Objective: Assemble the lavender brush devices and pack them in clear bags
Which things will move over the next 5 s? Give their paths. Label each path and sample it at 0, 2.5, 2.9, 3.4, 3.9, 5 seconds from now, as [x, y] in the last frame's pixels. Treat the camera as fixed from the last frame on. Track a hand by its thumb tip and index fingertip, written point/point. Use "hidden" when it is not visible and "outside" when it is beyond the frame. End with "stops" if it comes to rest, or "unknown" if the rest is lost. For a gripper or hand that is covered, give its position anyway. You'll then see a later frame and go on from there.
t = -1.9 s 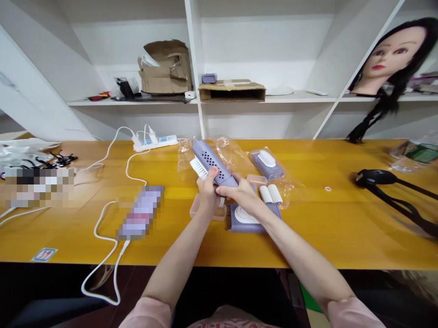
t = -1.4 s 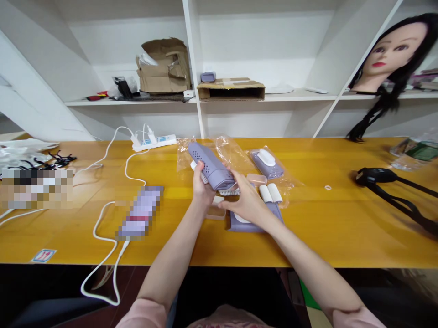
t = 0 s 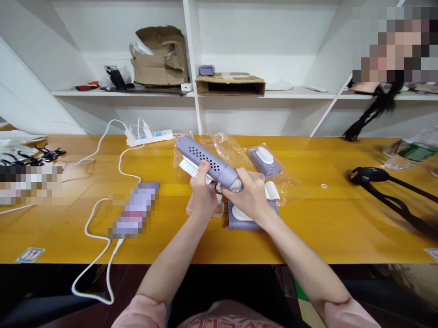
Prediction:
lavender perforated device with white brush: [207, 163] [206, 166] [205, 165] [208, 164] [203, 161] [217, 167]
left hand: [206, 159]/[210, 158] [218, 165]/[218, 162] [216, 164]/[215, 160] [218, 167]/[218, 161] [213, 166]/[215, 161] [214, 165]/[224, 164]
right hand: [227, 183]/[230, 175] [226, 187]/[225, 173] [226, 187]/[222, 169] [216, 195]/[221, 168] [214, 191]/[220, 169] [225, 178]/[224, 158]

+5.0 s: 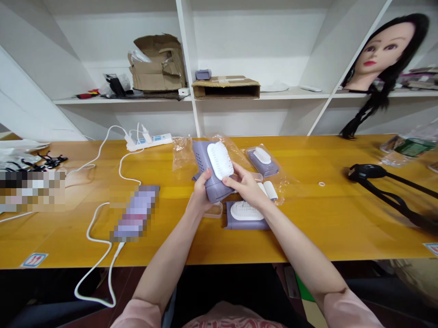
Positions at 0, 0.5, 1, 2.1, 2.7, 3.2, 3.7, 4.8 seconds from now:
lavender perforated device with white brush: [214, 169] [209, 165] [208, 164] [204, 167] [211, 165] stops
left hand: [211, 167]/[221, 165] [218, 166]/[214, 158] unknown
right hand: [222, 179]/[220, 159] [210, 194]/[211, 174] [211, 191]/[211, 174] [212, 191]/[216, 183] [213, 183]/[216, 183] [221, 183]/[224, 175] [221, 184]/[224, 176] [212, 191]/[217, 171]

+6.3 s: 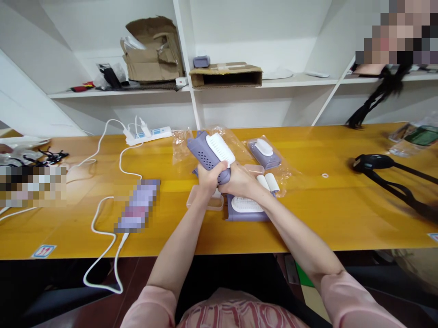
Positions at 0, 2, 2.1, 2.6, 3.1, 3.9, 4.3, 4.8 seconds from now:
lavender perforated device with white brush: [210, 156] [214, 152] [213, 154] [210, 156] [222, 145] [248, 154] [243, 155] [244, 156]
left hand: [223, 162]/[219, 157] [215, 153]/[212, 147] [210, 151]/[212, 149] [207, 150]/[207, 149] [226, 161]/[226, 160] [248, 178]/[229, 155] [240, 174]/[225, 155] [239, 176]/[226, 155]
right hand: [221, 185]/[221, 171] [221, 180]/[221, 173] [224, 179]/[223, 176] [220, 182]/[219, 172] [228, 171]/[230, 165] [252, 142]/[255, 139] [249, 145]/[255, 144] [253, 143]/[253, 144]

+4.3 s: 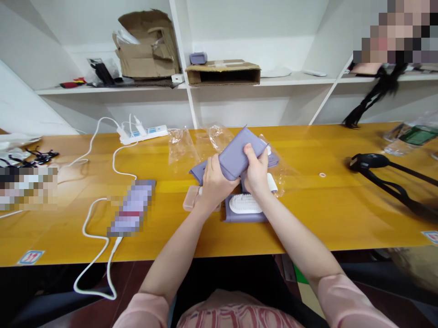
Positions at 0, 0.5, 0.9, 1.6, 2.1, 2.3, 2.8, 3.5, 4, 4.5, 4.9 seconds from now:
lavender perforated device with white brush: [241, 155] [242, 155] [242, 156] [240, 154] [239, 155] [241, 152] [244, 155] [240, 155] [238, 155] [218, 161] [200, 154]
left hand: [238, 174]/[222, 154] [237, 176]/[224, 155] [237, 176]/[225, 155] [239, 176]/[217, 148] [234, 169]/[238, 169] [242, 174]/[240, 170] [244, 186]/[238, 160] [239, 186]/[237, 161] [239, 186]/[237, 164] [211, 153]/[220, 148] [190, 152]/[199, 139]
right hand: [247, 144]/[253, 143] [251, 142]/[251, 143] [252, 143]/[251, 143] [248, 140]/[250, 141] [240, 144]/[254, 130] [239, 148]/[260, 128] [241, 149]/[248, 131] [236, 147]/[245, 128] [232, 147]/[246, 126] [209, 151]/[224, 123] [205, 184]/[218, 158]

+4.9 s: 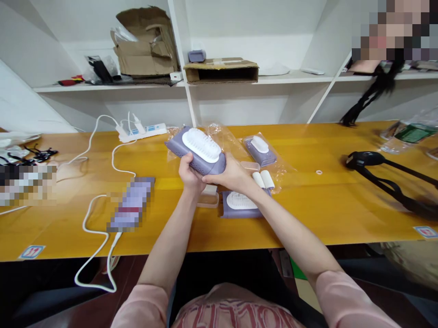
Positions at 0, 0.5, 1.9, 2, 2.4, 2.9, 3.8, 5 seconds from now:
lavender perforated device with white brush: [198, 150] [199, 152] [198, 158] [198, 158] [196, 160] [196, 157] [211, 150] [224, 143]
left hand: [188, 148]/[196, 136] [191, 144]/[197, 139] [179, 154]/[202, 140] [179, 154]/[200, 140] [179, 156]/[200, 143] [179, 151]/[197, 137] [194, 147]/[204, 142] [223, 156]/[219, 148]
right hand: [203, 180]/[215, 155] [205, 184]/[216, 162] [214, 185]/[211, 175] [214, 184]/[211, 172] [214, 186]/[215, 175] [215, 179]/[215, 160] [224, 168]/[226, 155] [229, 169]/[231, 165]

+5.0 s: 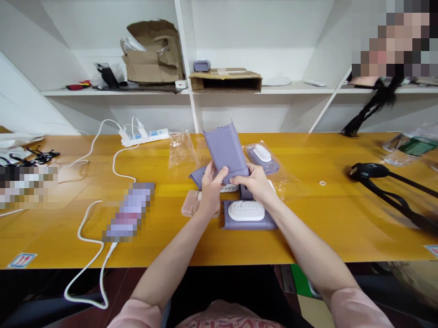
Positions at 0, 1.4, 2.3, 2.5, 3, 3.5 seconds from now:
lavender perforated device with white brush: [227, 152] [216, 155] [202, 161] [204, 164] [197, 160] [202, 161]
right hand: [231, 179]/[233, 174] [227, 178]/[233, 172] [223, 182]/[224, 176] [224, 184]/[225, 179] [216, 183]/[222, 175] [225, 178]/[225, 172]

